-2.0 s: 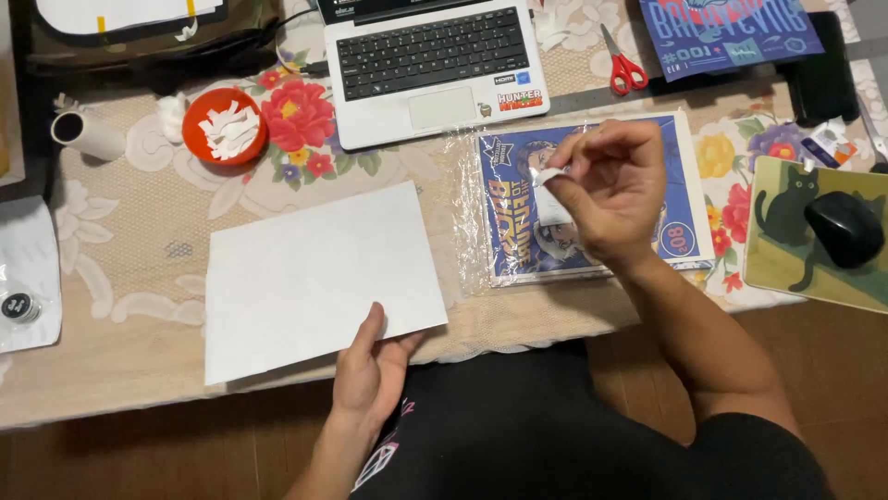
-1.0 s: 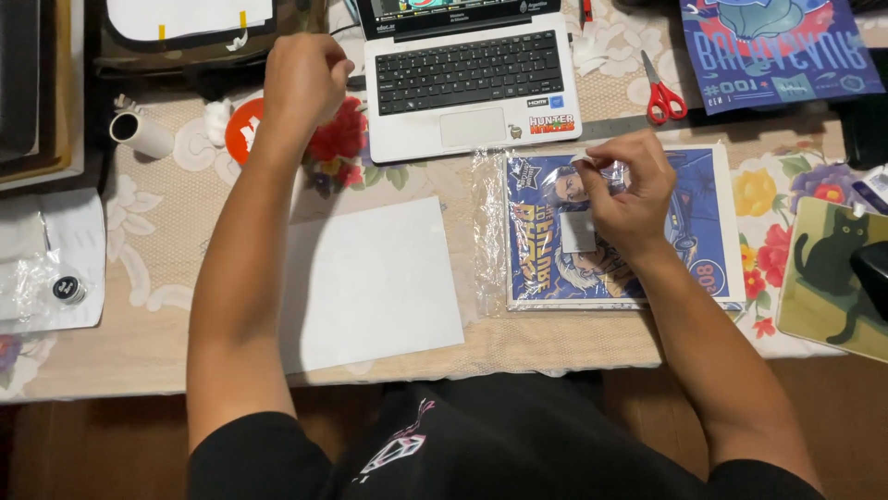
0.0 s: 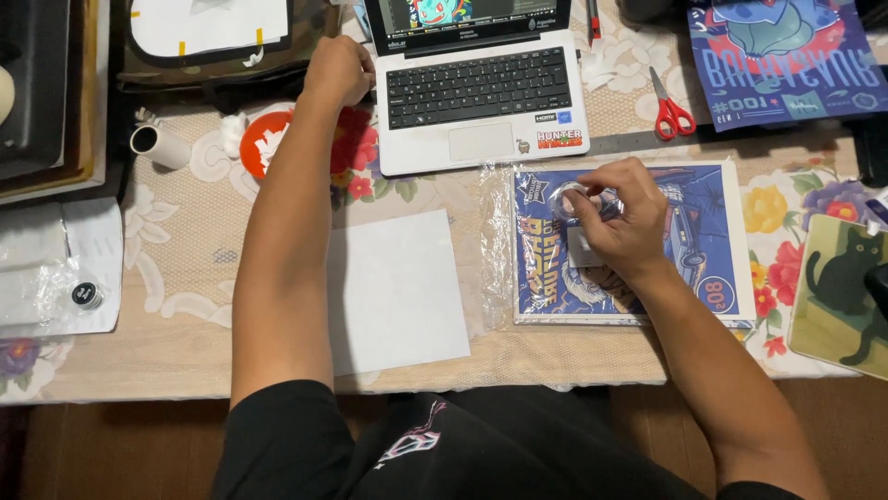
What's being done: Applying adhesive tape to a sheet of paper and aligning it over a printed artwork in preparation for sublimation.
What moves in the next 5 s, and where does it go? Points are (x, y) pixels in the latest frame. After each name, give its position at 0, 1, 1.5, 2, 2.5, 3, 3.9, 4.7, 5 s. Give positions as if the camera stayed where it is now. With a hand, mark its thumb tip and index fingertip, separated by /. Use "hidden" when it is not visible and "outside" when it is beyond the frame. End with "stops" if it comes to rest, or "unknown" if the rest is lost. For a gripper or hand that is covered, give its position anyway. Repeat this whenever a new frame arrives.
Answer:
small adhesive tape strip: (570, 187) (534, 190) (534, 190) (535, 193) (538, 196) hidden hidden hidden (531, 229)
curved white tape backing strip: hidden hidden hidden hidden (428, 111) (519, 208) (522, 200) (365, 137) (365, 137)
left hand: (371, 78)/(372, 81) (318, 104)/(334, 113) (352, 82)/(364, 82) (364, 83)/(356, 87) (410, 92)/(417, 102) (504, 186)/(505, 193) (506, 205)/(510, 193) (413, 160)/(418, 160) (507, 232)/(522, 240)
right hand: (568, 189)/(582, 183) (532, 197)/(542, 186) (534, 197)/(540, 186) (534, 199)/(542, 189) (535, 201)/(543, 193) (518, 228)/(578, 137) (542, 193)/(579, 149) (542, 200)/(591, 156) (534, 221)/(575, 199)

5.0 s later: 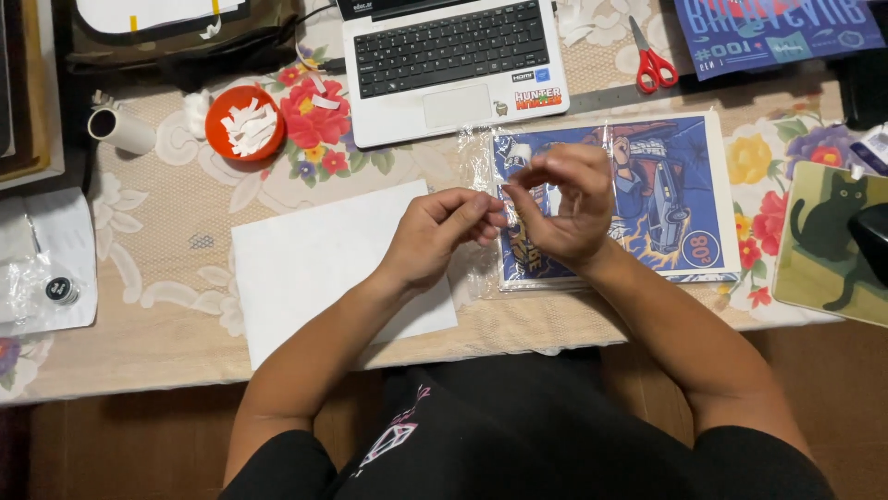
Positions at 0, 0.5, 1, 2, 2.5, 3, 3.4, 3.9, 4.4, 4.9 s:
small adhesive tape strip: (508, 192) (483, 180) (502, 197) (500, 201) (500, 201) (501, 210) (505, 213) (504, 208) (498, 212) (499, 218)
left hand: (484, 198)/(501, 206) (466, 194)/(469, 183) (484, 203)/(489, 190) (489, 206)/(496, 195) (490, 210)/(499, 201) (491, 217)/(499, 208) (495, 221)/(499, 212) (491, 213)/(494, 208) (490, 215)/(495, 209) (490, 222)/(496, 218)
right hand: (511, 184)/(550, 157) (498, 207)/(529, 167) (505, 208)/(532, 172) (497, 203)/(512, 197) (496, 205)/(511, 199) (493, 212)/(512, 209) (494, 215)/(510, 210) (501, 207)/(515, 212) (492, 220)/(510, 215) (492, 226)/(510, 221)

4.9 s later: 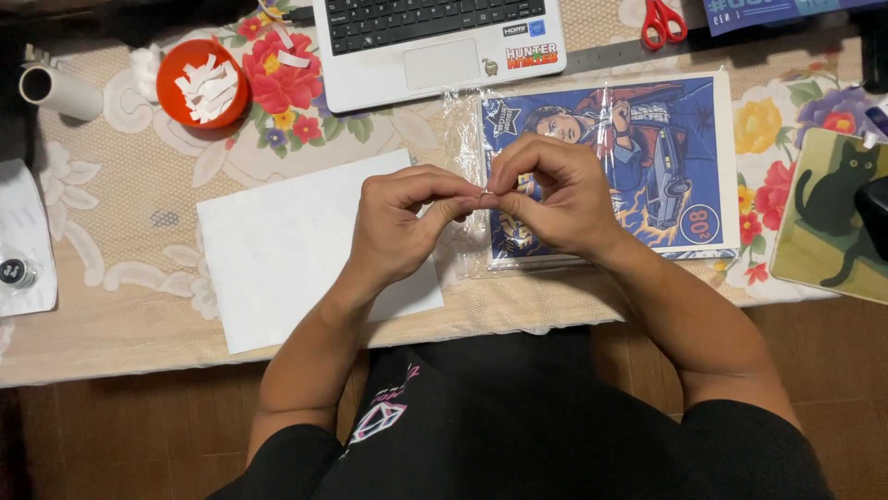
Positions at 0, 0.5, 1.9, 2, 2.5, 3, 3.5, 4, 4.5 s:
small adhesive tape strip: (486, 190) (487, 191) (452, 73) (452, 77) (459, 77) (463, 91) (465, 111) (460, 115) (462, 103)
left hand: (475, 195)/(482, 191) (472, 193)/(486, 191) (424, 78)/(444, 92) (425, 83)/(444, 95) (432, 96)/(454, 106) (454, 114)/(461, 115) (464, 137)/(461, 129) (475, 142)/(455, 132) (448, 105)/(434, 119)
right hand: (478, 199)/(497, 194) (479, 194)/(497, 192) (448, 77)/(472, 82) (450, 87)/(473, 86) (459, 115)/(481, 94) (458, 109)/(504, 7) (466, 133)/(499, 38) (465, 125)/(493, 55) (487, 112)/(488, 56)

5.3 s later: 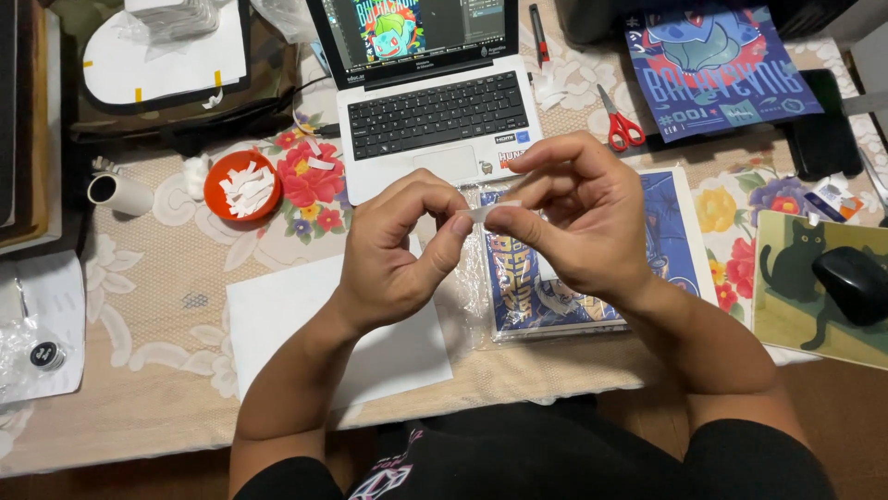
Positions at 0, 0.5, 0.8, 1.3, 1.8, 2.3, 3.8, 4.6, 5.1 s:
small adhesive tape strip: (483, 212) (480, 211) (481, 212) (486, 213) (487, 217) (501, 216) (481, 228) (463, 285) hidden
left hand: (466, 217)/(463, 225) (453, 211)/(452, 220) (451, 210)/(449, 220) (458, 233)/(459, 214) (470, 221)/(470, 221) (478, 225)/(475, 229) (481, 231)/(478, 234) (399, 269)/(401, 271) (217, 178)/(233, 191)
right hand: (489, 218)/(519, 170) (505, 223)/(526, 182) (512, 226)/(514, 166) (503, 202)/(506, 225) (501, 201)/(497, 224) (489, 224)/(486, 215) (481, 228)/(493, 231) (457, 280)/(476, 288) (460, 285)/(472, 289)

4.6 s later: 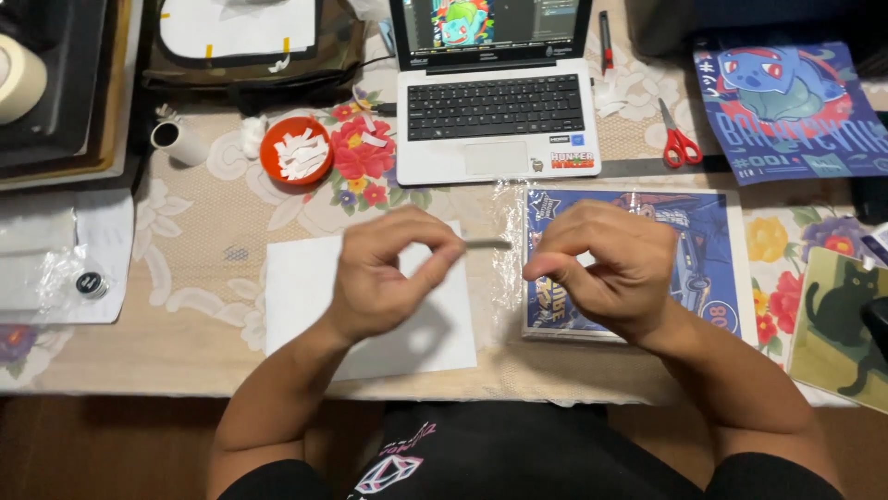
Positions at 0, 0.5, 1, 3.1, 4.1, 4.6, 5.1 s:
white paper sheet: (369, 303) (369, 303) (369, 303) (442, 157) (430, 160) (433, 158) (345, 192)
small adhesive tape strip: (524, 268) hidden hidden hidden (486, 285) (468, 286) (451, 286)
left hand: (459, 246)/(460, 248) (275, 142)/(287, 157) (281, 140)/(280, 154) (431, 282)/(430, 257) (459, 298)/(471, 279) (454, 247)/(458, 227) (431, 241)/(445, 219)
right hand: (522, 261)/(535, 274) (502, 276)/(512, 282) (515, 265)/(525, 272) (581, 101)/(575, 74) (487, 288)/(508, 292) (482, 279)/(481, 275) (460, 304)/(463, 294)

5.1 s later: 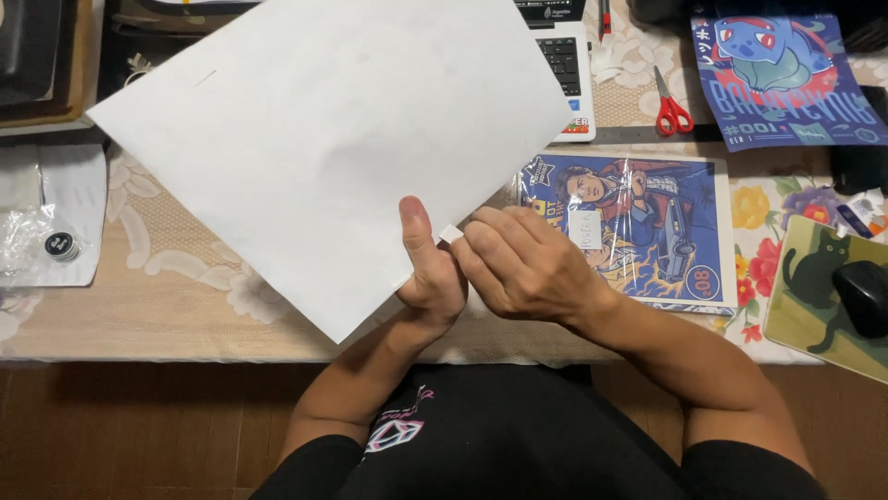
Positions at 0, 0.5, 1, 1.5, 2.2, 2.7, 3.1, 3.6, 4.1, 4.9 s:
white paper sheet: (340, 139) (401, 129) (448, 147) (451, 140) (397, 238) (403, 243) stops
small adhesive tape strip: hidden hidden hidden hidden hidden hidden hidden (589, 56) (532, 137) (546, 101)
left hand: (430, 190)/(443, 171) (411, 193)/(433, 169) (420, 216)/(451, 170) (405, 206)/(435, 157) (368, 281)/(373, 279) (337, 314)/(346, 331) (338, 315)/(363, 335) (393, 261)/(397, 265) (516, 144)/(522, 136) (525, 111)/(528, 101)
right hand: (460, 251)/(462, 244) (460, 251)/(460, 256) (470, 261)/(466, 255) (467, 246)/(462, 245) (606, 151)/(644, 92) (619, 76)/outside (617, 74)/(621, 0) (593, 66)/(620, 18) (540, 152)/(561, 103) (558, 136)/(600, 142)

